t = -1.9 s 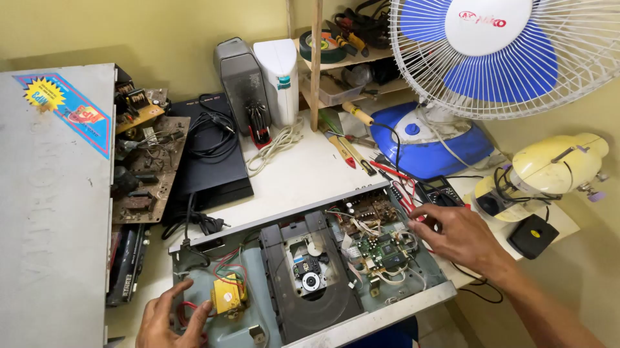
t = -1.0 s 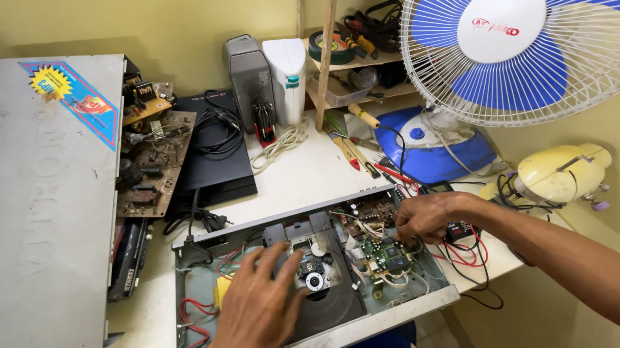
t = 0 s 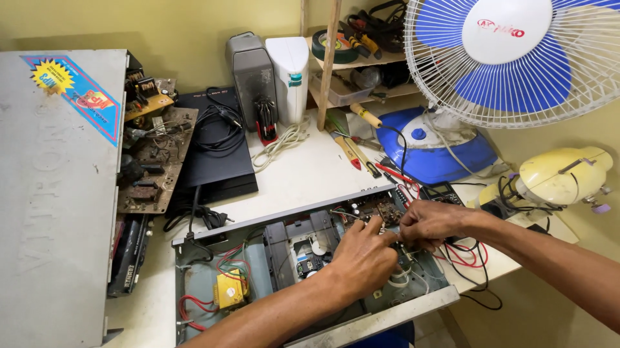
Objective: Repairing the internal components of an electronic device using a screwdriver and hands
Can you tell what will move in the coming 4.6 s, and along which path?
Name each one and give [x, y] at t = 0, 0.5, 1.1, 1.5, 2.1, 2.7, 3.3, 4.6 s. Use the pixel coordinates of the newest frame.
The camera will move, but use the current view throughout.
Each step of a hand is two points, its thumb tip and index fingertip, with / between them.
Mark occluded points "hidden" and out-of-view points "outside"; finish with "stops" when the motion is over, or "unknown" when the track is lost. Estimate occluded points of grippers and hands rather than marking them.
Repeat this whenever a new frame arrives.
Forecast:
right hand: [406, 237]/[419, 243] [403, 238]/[419, 243] [404, 241]/[418, 247] [406, 235]/[416, 245] [405, 236]/[404, 242] stops

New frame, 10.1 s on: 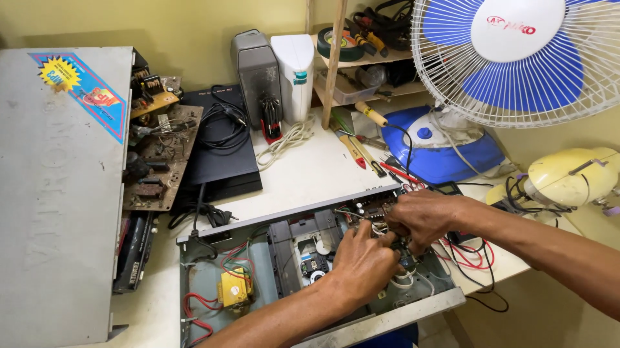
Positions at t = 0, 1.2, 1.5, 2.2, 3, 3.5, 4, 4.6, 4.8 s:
left hand: [404, 275]/[391, 265] [404, 276]/[389, 265] [403, 277]/[389, 265] [403, 275]/[388, 264] [406, 278]/[388, 265] [405, 277]/[387, 265] [406, 277]/[385, 265] [403, 272]/[389, 256] [402, 270]/[392, 252]
right hand: [417, 248]/[410, 234] [414, 239]/[404, 238] [401, 235]/[410, 239] [407, 240]/[421, 245] [408, 241]/[420, 251] [408, 236]/[420, 246] [412, 232]/[420, 245] [441, 239]/[429, 243] [445, 253]/[439, 261]

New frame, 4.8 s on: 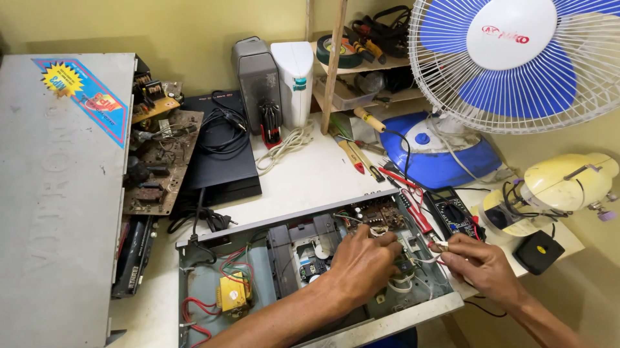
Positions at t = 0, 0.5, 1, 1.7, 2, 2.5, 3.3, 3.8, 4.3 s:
thin white cable with connector: [427, 259] [425, 261] [420, 258] [413, 256] [413, 255] [412, 255] [413, 256] [417, 256] [422, 257]
left hand: [400, 274]/[389, 256] [359, 256]/[381, 245] [406, 250]/[400, 240] [401, 248]/[407, 248] [400, 250]/[406, 254] [395, 249]/[405, 246] [362, 268]/[357, 266] [358, 263]/[362, 257] [355, 265]/[358, 256]
right hand: [443, 257]/[437, 264] [440, 266]/[434, 256] [430, 257]/[426, 245] [419, 257]/[416, 248] [420, 254]/[415, 246] [422, 254]/[417, 246] [412, 258]/[407, 239] [380, 239]/[379, 232] [378, 217]/[376, 219]

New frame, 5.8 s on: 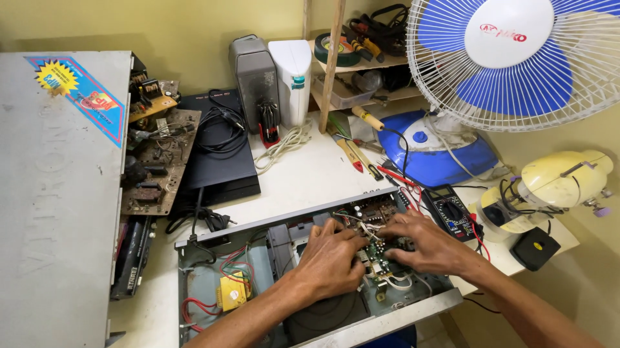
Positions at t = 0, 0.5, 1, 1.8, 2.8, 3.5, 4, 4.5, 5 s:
screwdriver with red and white flag-pattern handle: [411, 206] [411, 206] [411, 206] [411, 206] [411, 206] [411, 206] [417, 214] [408, 212] [386, 271]
left hand: [358, 263]/[368, 244] [364, 265]/[372, 248] [360, 260]/[370, 258] [366, 279]/[378, 275] [367, 281]/[378, 274] [369, 279]/[378, 277] [369, 278]/[378, 276] [381, 273]/[385, 261] [390, 293]/[395, 287]
right hand: [385, 254]/[376, 232] [422, 280]/[395, 258] [410, 286]/[401, 279] [387, 285]/[384, 274] [392, 290]/[383, 273] [400, 177]/[400, 179] [415, 219]/[395, 181] [433, 212]/[455, 161] [408, 279]/[421, 237]

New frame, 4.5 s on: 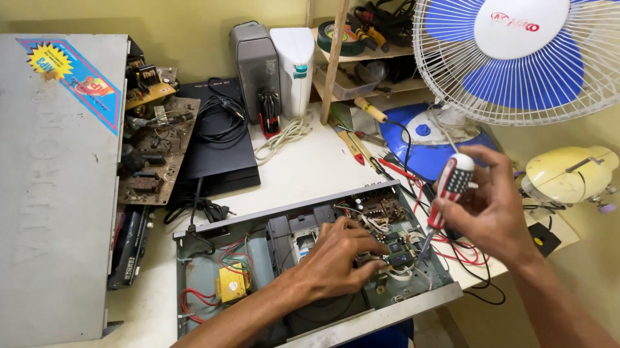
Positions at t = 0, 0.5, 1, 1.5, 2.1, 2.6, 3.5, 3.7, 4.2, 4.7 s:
screwdriver with red and white flag-pattern handle: [443, 203] [411, 264] [410, 268] [409, 270] [407, 285] [399, 280] [402, 283] [403, 282] [413, 274] [414, 287]
left hand: [383, 267]/[387, 255] [392, 287]/[397, 281] [390, 285]/[398, 272] [388, 285]/[397, 272] [387, 287]/[384, 282] [391, 284]/[393, 284] [403, 298]/[410, 276] [406, 295]/[410, 274] [403, 287]/[413, 271] [413, 298]/[417, 281]
right hand: [437, 206]/[461, 154] [410, 273]/[425, 231] [407, 278]/[428, 243] [407, 280]/[425, 247] [434, 263]/[417, 287] [425, 258]/[439, 285] [391, 272]/[428, 252] [405, 279]/[419, 271] [405, 292]/[445, 261] [430, 295]/[409, 271]

